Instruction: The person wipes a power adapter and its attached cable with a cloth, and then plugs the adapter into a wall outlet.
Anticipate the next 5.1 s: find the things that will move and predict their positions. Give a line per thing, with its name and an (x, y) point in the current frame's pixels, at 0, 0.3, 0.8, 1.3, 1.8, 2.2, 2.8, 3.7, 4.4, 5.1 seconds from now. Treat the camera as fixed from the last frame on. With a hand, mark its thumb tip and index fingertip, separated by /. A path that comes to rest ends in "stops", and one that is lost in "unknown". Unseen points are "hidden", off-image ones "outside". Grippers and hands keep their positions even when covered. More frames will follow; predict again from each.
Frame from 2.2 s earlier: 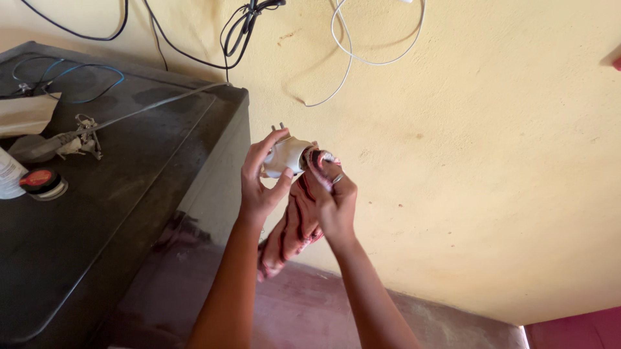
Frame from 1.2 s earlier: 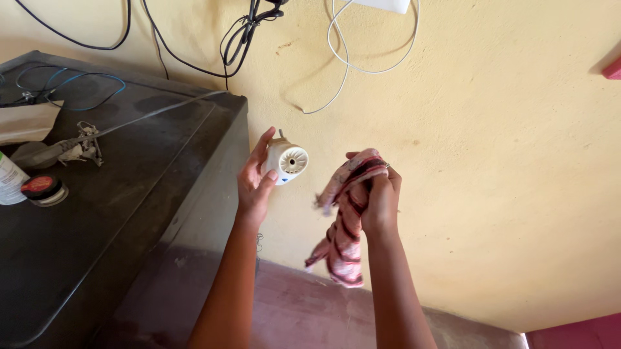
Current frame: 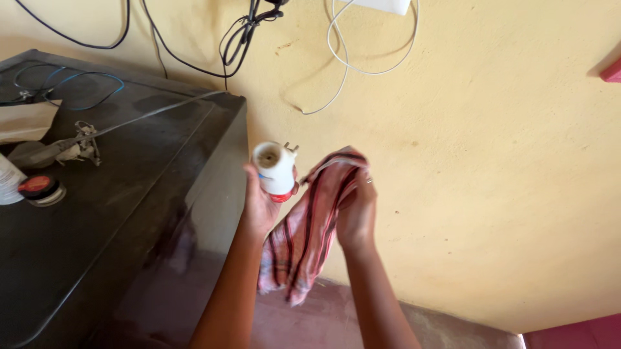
white plug-in mosquito vaporizer: (276, 172) (265, 166) (286, 175) (295, 178) (277, 165) (270, 167) (283, 163) (287, 159) (271, 159) (264, 162)
pink striped cloth: (310, 223) (324, 230) (310, 219) (297, 238) (312, 235) (339, 238) (296, 232) (315, 248) (320, 200) (292, 238)
left hand: (244, 165)/(280, 152) (236, 159)/(271, 149) (253, 169)/(296, 176) (285, 177)/(293, 165) (263, 166)/(274, 162) (246, 171)/(266, 153) (263, 161)/(278, 157) (264, 155)/(280, 153) (245, 156)/(276, 158) (236, 162)/(276, 169)
right hand: (365, 170)/(346, 163) (379, 175)/(360, 166) (338, 175)/(326, 165) (322, 185)/(319, 176) (316, 204)/(309, 196) (393, 169)/(381, 174) (328, 167)/(318, 149) (333, 167)/(318, 153) (370, 163)/(364, 150) (294, 190)/(285, 189)

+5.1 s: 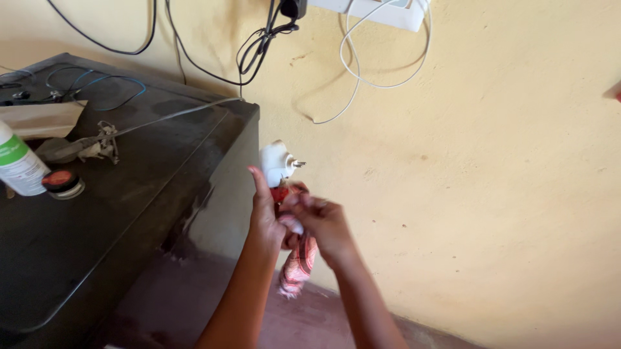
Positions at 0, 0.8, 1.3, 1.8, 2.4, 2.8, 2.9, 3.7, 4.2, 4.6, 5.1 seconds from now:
white plug-in mosquito vaporizer: (277, 168) (310, 175) (305, 160) (300, 174) (281, 164) (280, 161) (285, 163) (299, 176) (259, 163) (285, 174) (298, 167)
pink striped cloth: (299, 244) (327, 231) (320, 191) (310, 230) (309, 212) (412, 205) (388, 244) (319, 234) (308, 225) (326, 204) (295, 248)
left hand: (250, 167)/(287, 175) (297, 170)/(309, 167) (291, 167)/(311, 171) (285, 172)/(303, 170) (258, 159)/(280, 156) (273, 167)/(271, 153) (283, 170)/(275, 153) (297, 178)/(289, 173) (275, 166)/(249, 157) (302, 177)/(284, 169) (275, 169)/(287, 160)
right hand: (304, 197)/(296, 196) (336, 179)/(329, 181) (312, 207)/(307, 185) (329, 172)/(319, 175) (349, 185)/(335, 184) (416, 144)/(403, 130) (379, 149)/(365, 137) (299, 195)/(299, 186) (344, 192)/(336, 197) (346, 154)/(341, 159) (306, 198)/(309, 176)

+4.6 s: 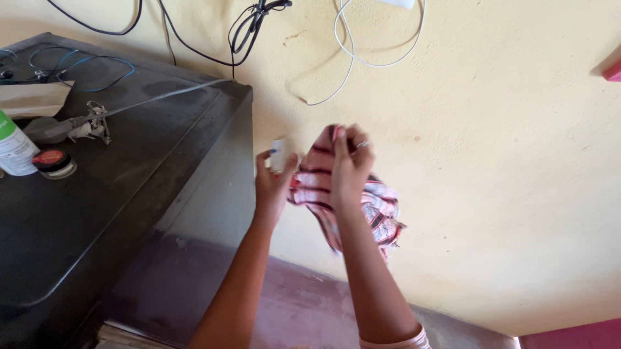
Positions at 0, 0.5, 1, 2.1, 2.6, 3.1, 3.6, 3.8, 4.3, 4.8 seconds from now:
white plug-in mosquito vaporizer: (279, 157) (291, 148) (299, 148) (302, 156) (303, 157) (301, 159) (303, 167) (295, 171) (296, 169) (279, 150)
pink striped cloth: (320, 184) (291, 228) (307, 244) (305, 230) (302, 221) (300, 226) (309, 209) (310, 217) (322, 216) (276, 241)
left hand: (296, 159)/(278, 152) (268, 151)/(280, 142) (307, 163)/(283, 133) (307, 178)/(280, 132) (289, 170)/(277, 132) (290, 168)/(281, 132) (282, 168)/(274, 136) (276, 166)/(272, 132) (289, 182)/(273, 133) (304, 160)/(273, 130)
right hand: (339, 134)/(335, 139) (300, 179)/(303, 157) (312, 173)/(312, 152) (329, 158)/(329, 147) (318, 151)/(317, 135) (317, 153)/(317, 145) (332, 139)/(331, 135) (306, 160)/(295, 153) (348, 148)/(344, 138) (296, 177)/(280, 167)

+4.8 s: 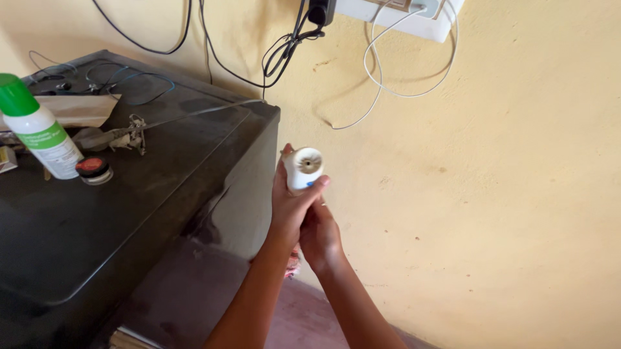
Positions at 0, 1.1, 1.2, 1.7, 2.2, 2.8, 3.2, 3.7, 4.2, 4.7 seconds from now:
white plug-in mosquito vaporizer: (304, 170) (273, 160) (266, 150) (192, 119) (174, 130) (164, 120) (168, 121) (172, 127) (167, 134) (167, 134)
pink striped cloth: (293, 260) (288, 242) (291, 236) (321, 268) (309, 243) (261, 203) (270, 188) (322, 196) (362, 245) (339, 325)
grey power plug with cable: (93, 139) (93, 139) (93, 139) (93, 139) (93, 139) (101, 144) (133, 116) (227, 84) (382, 152) (310, 213)
left hand: (328, 181)/(300, 150) (303, 162)/(266, 150) (293, 155)/(251, 146) (222, 129)/(175, 126) (208, 122)/(115, 126) (197, 113)/(141, 100) (188, 129)/(138, 105) (192, 134)/(147, 108) (285, 172)/(278, 158) (322, 221)/(323, 216)
right hand: (318, 197)/(302, 186) (311, 192)/(294, 185) (323, 190)/(304, 183) (327, 212)/(311, 207) (275, 159)/(281, 144) (195, 130)/(199, 119) (246, 103)/(247, 93) (302, 105)/(307, 107) (373, 185)/(374, 185) (329, 253)/(332, 249)

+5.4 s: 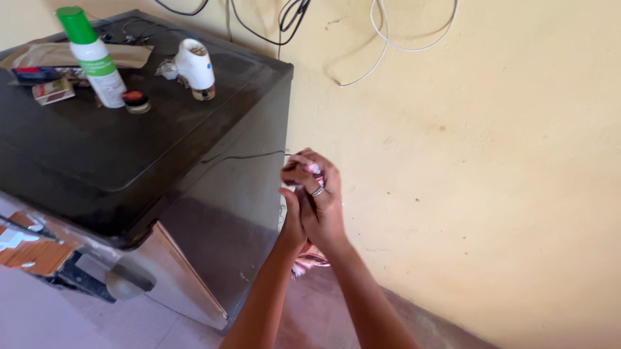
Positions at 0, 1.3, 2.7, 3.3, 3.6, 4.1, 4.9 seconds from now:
pink striped cloth: (310, 208) (343, 195) (345, 177) (354, 214) (366, 221) (345, 213) (362, 189)
grey power plug with cable: (299, 184) (348, 149) (377, 120) (355, 150) (362, 154) (367, 164) (355, 151)
left hand: (283, 191)/(317, 171) (330, 143)/(343, 144) (367, 109)/(373, 123) (370, 135)/(358, 165) (372, 139)/(373, 166) (364, 147)/(371, 168) (345, 142)/(353, 147)
right hand: (294, 185)/(290, 174) (343, 147)/(347, 137) (389, 115)/(379, 106) (388, 131)/(384, 143) (391, 137)/(383, 152) (386, 132)/(384, 155) (373, 141)/(379, 130)

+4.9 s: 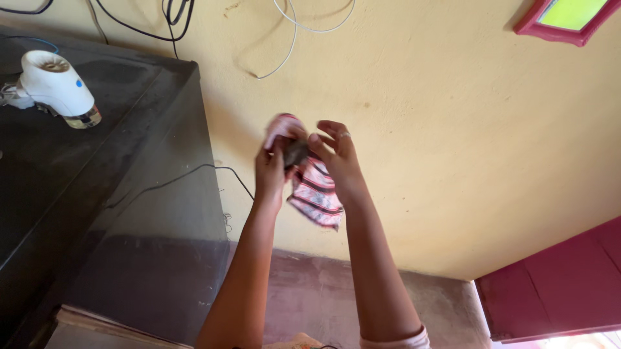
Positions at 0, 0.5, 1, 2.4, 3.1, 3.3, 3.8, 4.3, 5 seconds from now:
pink striped cloth: (310, 184) (266, 180) (290, 205) (271, 192) (274, 218) (273, 217) (271, 213) (272, 205) (267, 205)
grey power plug with cable: (295, 152) (296, 152) (303, 141) (270, 139) (260, 143) (223, 138) (205, 149) (230, 155) (226, 148)
left hand: (281, 140)/(291, 142) (283, 148)/(281, 139) (283, 158)/(289, 156) (268, 150)/(256, 139) (261, 156)/(261, 163) (232, 153)/(248, 160) (191, 160)/(219, 146) (213, 154)/(242, 145) (210, 150)/(235, 142)
right hand: (310, 136)/(313, 122) (292, 161)/(296, 138) (304, 148)/(311, 130) (278, 138)/(276, 128) (282, 155)/(288, 132) (267, 186)/(268, 173) (253, 203)/(253, 196) (285, 160)/(274, 157) (291, 166)/(290, 159)

